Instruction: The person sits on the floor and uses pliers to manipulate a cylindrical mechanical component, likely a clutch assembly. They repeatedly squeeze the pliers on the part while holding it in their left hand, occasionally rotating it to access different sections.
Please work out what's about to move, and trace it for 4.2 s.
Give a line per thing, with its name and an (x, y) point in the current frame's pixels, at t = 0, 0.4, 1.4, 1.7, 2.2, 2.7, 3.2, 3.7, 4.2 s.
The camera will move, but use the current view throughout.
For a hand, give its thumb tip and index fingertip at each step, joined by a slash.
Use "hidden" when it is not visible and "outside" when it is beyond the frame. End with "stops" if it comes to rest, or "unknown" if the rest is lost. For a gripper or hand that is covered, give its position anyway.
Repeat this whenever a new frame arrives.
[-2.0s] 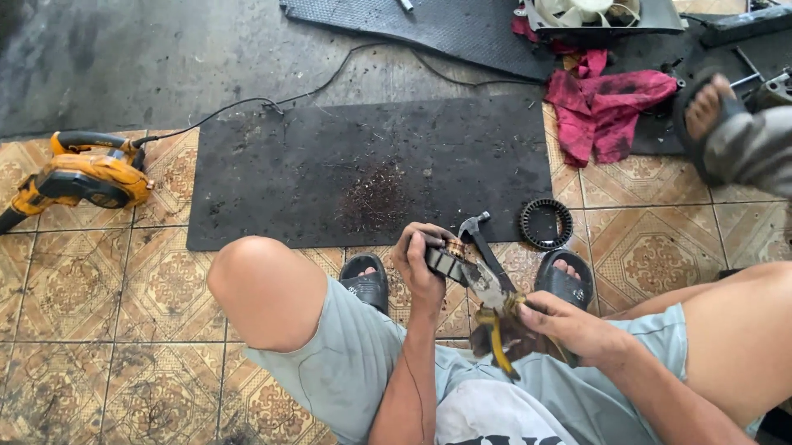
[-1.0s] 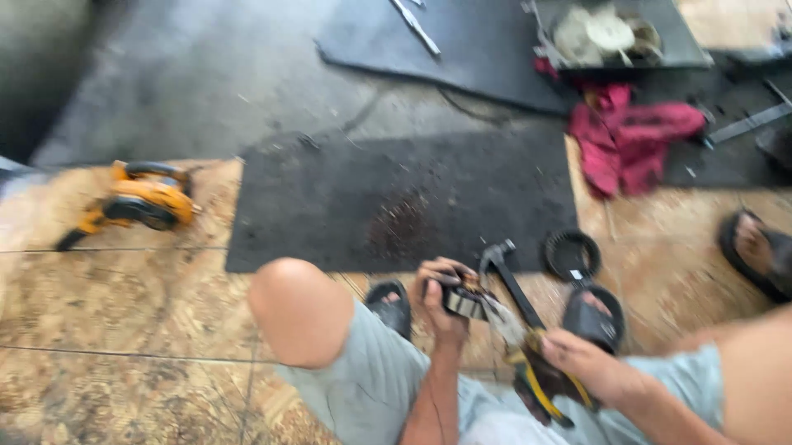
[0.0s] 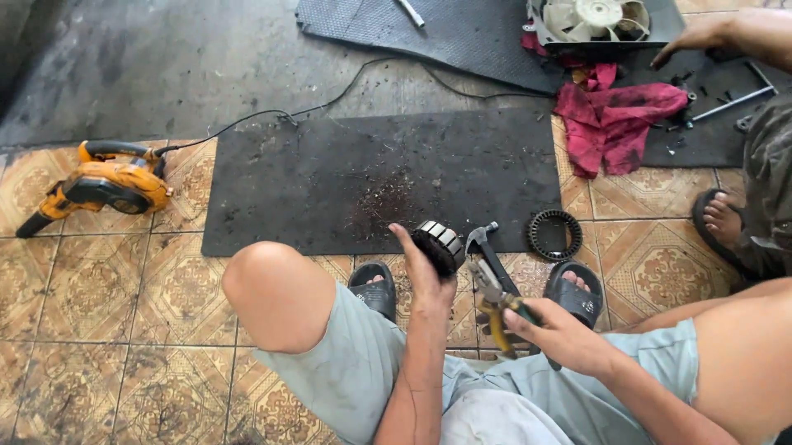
round slotted motor armature: (438, 247) (448, 256) (453, 254) (440, 251) (438, 253) (439, 254) (437, 252) (457, 256) (446, 255)
left hand: (394, 227)/(426, 253) (402, 224)/(442, 227) (406, 230)/(445, 249) (393, 244)/(414, 248) (392, 252)/(401, 247) (389, 248)/(392, 248) (390, 227)/(435, 230) (418, 220)/(450, 236) (402, 236)/(429, 243)
right hand: (505, 315)/(505, 331) (504, 324)/(519, 341) (489, 318)/(515, 332) (509, 309)/(506, 334) (495, 308)/(502, 336) (509, 309)/(495, 331) (509, 320)/(519, 340) (506, 331)/(525, 348) (501, 320)/(520, 349)

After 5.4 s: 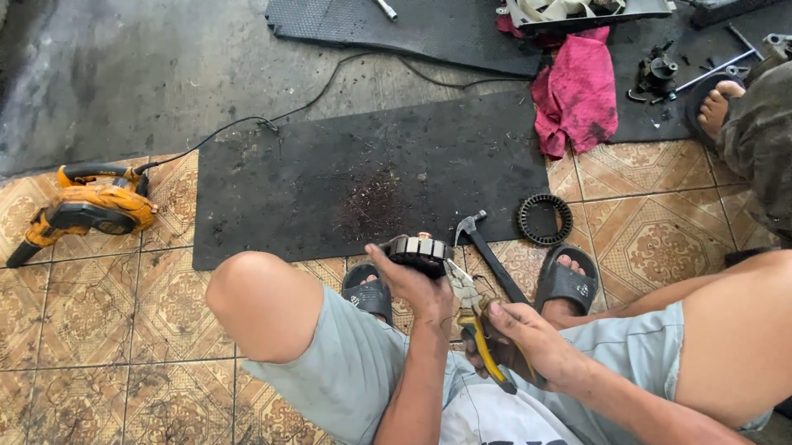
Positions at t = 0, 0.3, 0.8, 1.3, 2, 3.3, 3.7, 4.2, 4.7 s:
round slotted motor armature: (418, 255) (419, 258) (434, 275) (418, 287) (420, 286) (430, 263) (428, 277) (416, 277) (422, 286)
yellow-handled pliers: (478, 319) (489, 310) (490, 323) (479, 351) (476, 360) (488, 309) (493, 315) (493, 328) (486, 330)
left hand: (371, 248)/(393, 243) (371, 255)/(394, 246) (416, 241)/(426, 251) (404, 247)/(416, 263) (409, 244)/(420, 260) (423, 231)/(436, 238) (423, 236)/(433, 249) (411, 238)/(422, 249) (425, 246)/(434, 262)
right hand: (490, 304)/(475, 336) (502, 305)/(479, 325) (505, 323)/(483, 346) (476, 377)/(487, 366) (488, 362)/(506, 378) (484, 327)/(496, 336) (494, 331)/(503, 335) (497, 351)/(506, 347) (495, 344)/(503, 346)

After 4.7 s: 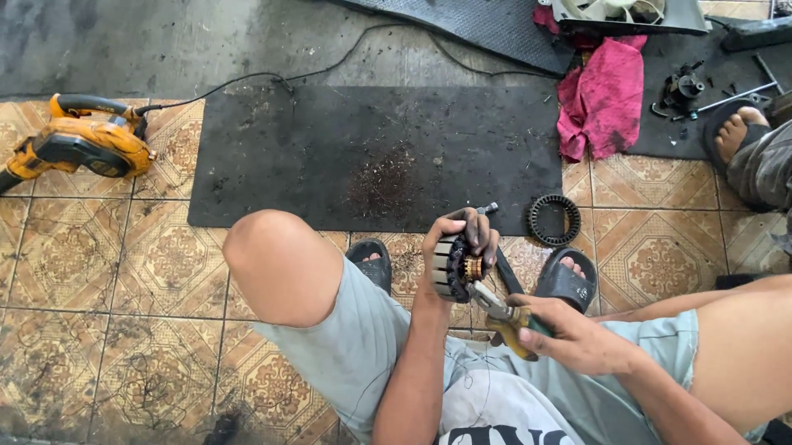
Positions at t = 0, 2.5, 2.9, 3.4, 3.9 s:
round slotted motor armature: (455, 267) (531, 281) (475, 255) (459, 256) (448, 141)
yellow-handled pliers: (507, 319) hidden (493, 116) (608, 143) (631, 133)
left hand: (464, 226)/(470, 244) (535, 267)/(531, 276) (459, 222)/(472, 242) (436, 224)/(460, 230) (409, 85)/(445, 116)

